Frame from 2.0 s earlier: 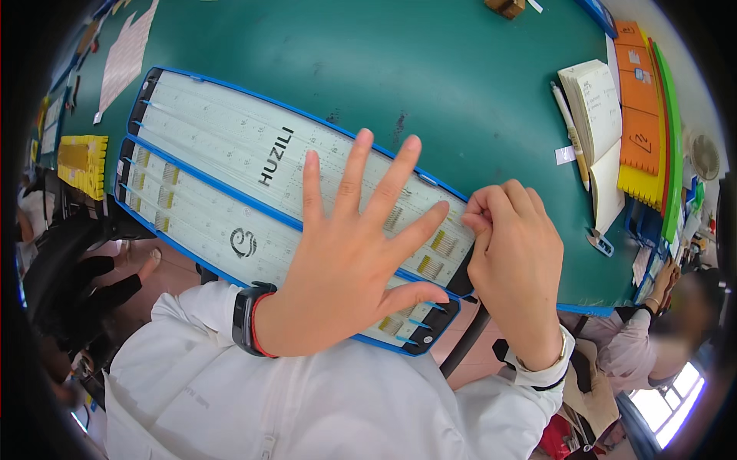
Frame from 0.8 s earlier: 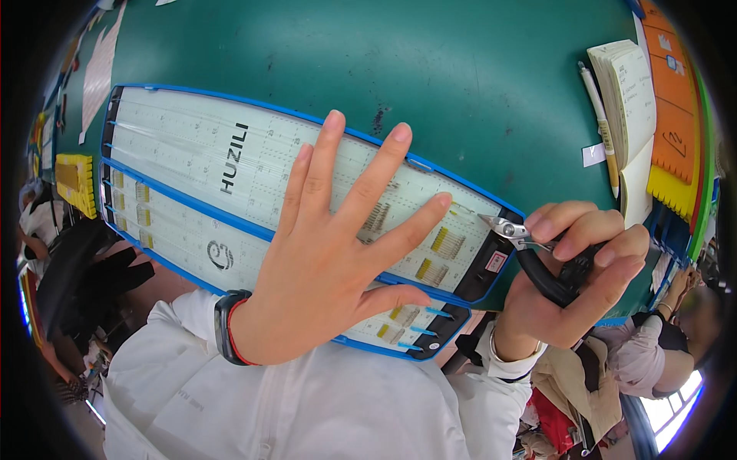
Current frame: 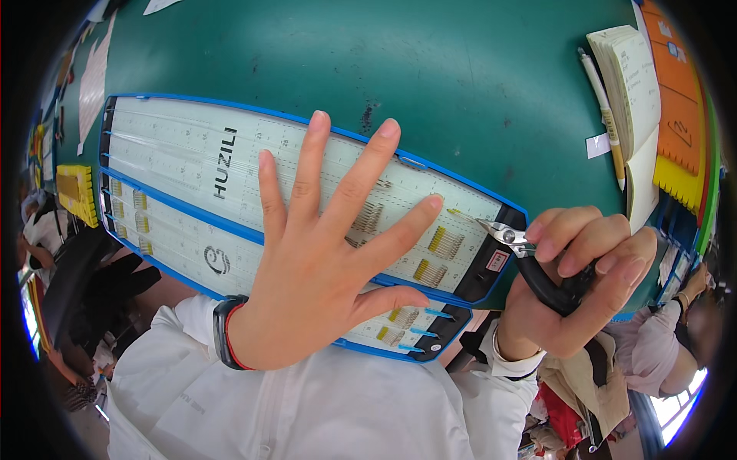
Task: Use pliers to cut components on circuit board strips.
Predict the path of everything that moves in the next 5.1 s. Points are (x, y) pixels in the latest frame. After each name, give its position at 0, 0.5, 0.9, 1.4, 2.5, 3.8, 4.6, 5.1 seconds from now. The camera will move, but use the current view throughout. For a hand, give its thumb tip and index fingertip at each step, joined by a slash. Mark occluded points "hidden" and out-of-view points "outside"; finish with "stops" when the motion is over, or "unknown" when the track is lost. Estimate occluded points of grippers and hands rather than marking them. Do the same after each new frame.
black-handled cutting pliers: (534, 255) (528, 256) (527, 254) (529, 254) hidden hidden (599, 236) (599, 236)
right hand: (640, 264)/(607, 264) (644, 271)/(606, 266) (639, 267)/(601, 267) (633, 267)/(602, 265) (600, 290)/(614, 273) (585, 154)/(599, 138) (612, 341)/(610, 340) unknown

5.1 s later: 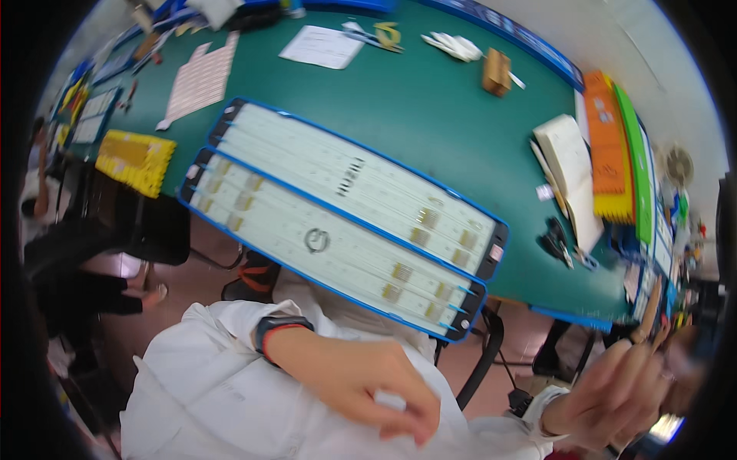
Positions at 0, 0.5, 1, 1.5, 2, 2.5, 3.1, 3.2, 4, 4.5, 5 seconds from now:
small gold fishing hook with thin line: hidden hidden hidden hidden hidden hidden (437, 142) (437, 143) (446, 146) (441, 140) (466, 153)
left hand: (418, 415)/(405, 424) (315, 210)/(328, 224) (239, 135)/(238, 122) (249, 138)/(235, 113) (250, 140)/(234, 113) (251, 139)/(234, 112) (284, 155)/(269, 118) (289, 156)/(270, 116) (281, 157)/(267, 115) (283, 155)/(266, 116) (380, 208)/(361, 137)
right hand: (622, 426)/(620, 419) (532, 157)/(532, 149) (366, 122)/(366, 119) (274, 101)/(284, 106) (273, 101)/(286, 106) (273, 105)/(285, 110) (481, 134)/(482, 122) (475, 142)/(477, 134) (524, 171)/(522, 159) (461, 141)/(461, 121) (492, 212)/(483, 179)

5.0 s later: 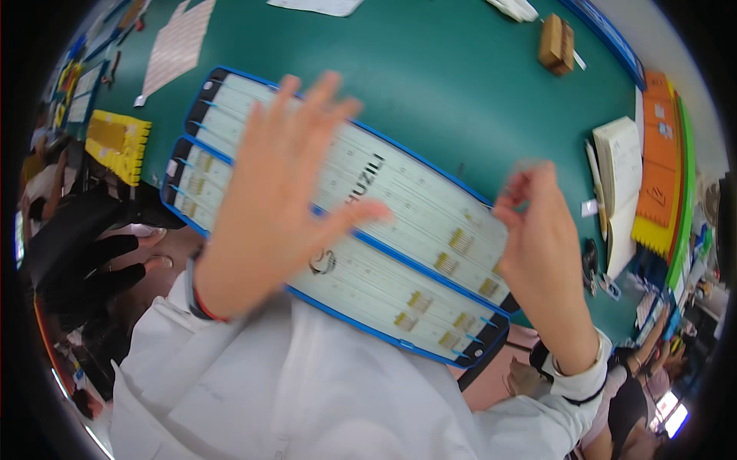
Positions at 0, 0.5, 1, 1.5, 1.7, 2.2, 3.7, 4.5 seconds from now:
black-handled cutting pliers: (591, 266) (591, 266) hidden hidden hidden (623, 254) (529, 247) (525, 249)
small gold fishing hook with thin line: (502, 149) (537, 183) stops
left hand: (376, 216)/(353, 113) (453, 297)/(464, 211) (454, 226)/(471, 193) (451, 246)/(471, 214) (466, 249)/(473, 205) (423, 273)/(454, 200) (441, 286)/(444, 214) unknown
right hand: (521, 223)/(518, 184) (574, 259)/(601, 224) (470, 136)/(491, 90) (527, 139)/(544, 110) (583, 190)/(601, 167) (647, 284)/(664, 258) (584, 213)/(586, 233) (581, 216)/(579, 235)

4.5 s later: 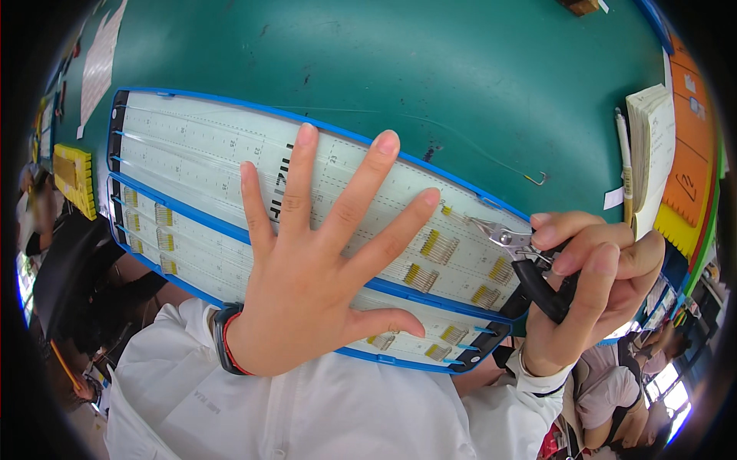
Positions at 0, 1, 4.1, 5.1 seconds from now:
right hand: (615, 246)/(605, 264) (547, 238)/(552, 241) (646, 251)/(630, 222) (636, 164)/(616, 147)

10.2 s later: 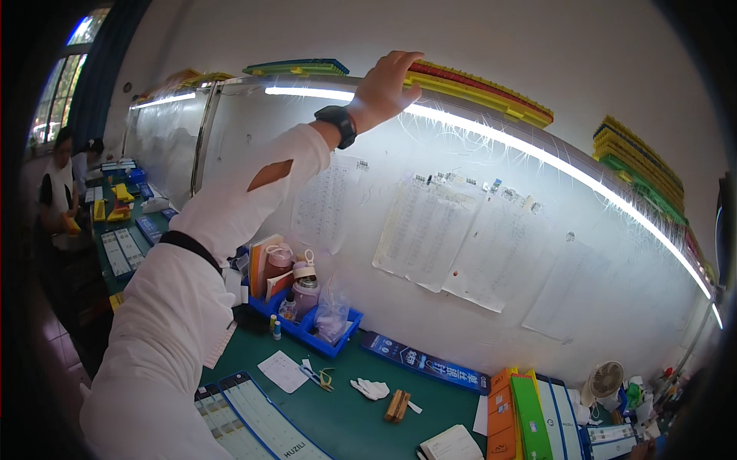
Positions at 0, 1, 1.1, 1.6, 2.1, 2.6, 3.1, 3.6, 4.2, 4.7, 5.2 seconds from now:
yellow and red notched boards with hooks and lines: (481, 84) (493, 73) (506, 70) (530, 101) (528, 137) (527, 142) (499, 32) (474, 75) (463, 79) (453, 68) (453, 68)
left hand: (417, 90)/(418, 57) (416, 48)/(422, 34) (416, 49)/(425, 30) (378, 44)/(386, 28) (376, 45)/(370, 29) (380, 49)/(378, 32) (377, 35)/(379, 18) (392, 56)/(402, 40) (380, 74)/(377, 42) (307, 25)/(315, 32) outside
right hand: outside outside outside (684, 176)/(681, 174) (596, 119)/(598, 121) (612, 116)/(610, 114) (604, 118)/(602, 118) (608, 127)/(602, 125) outside outside outside

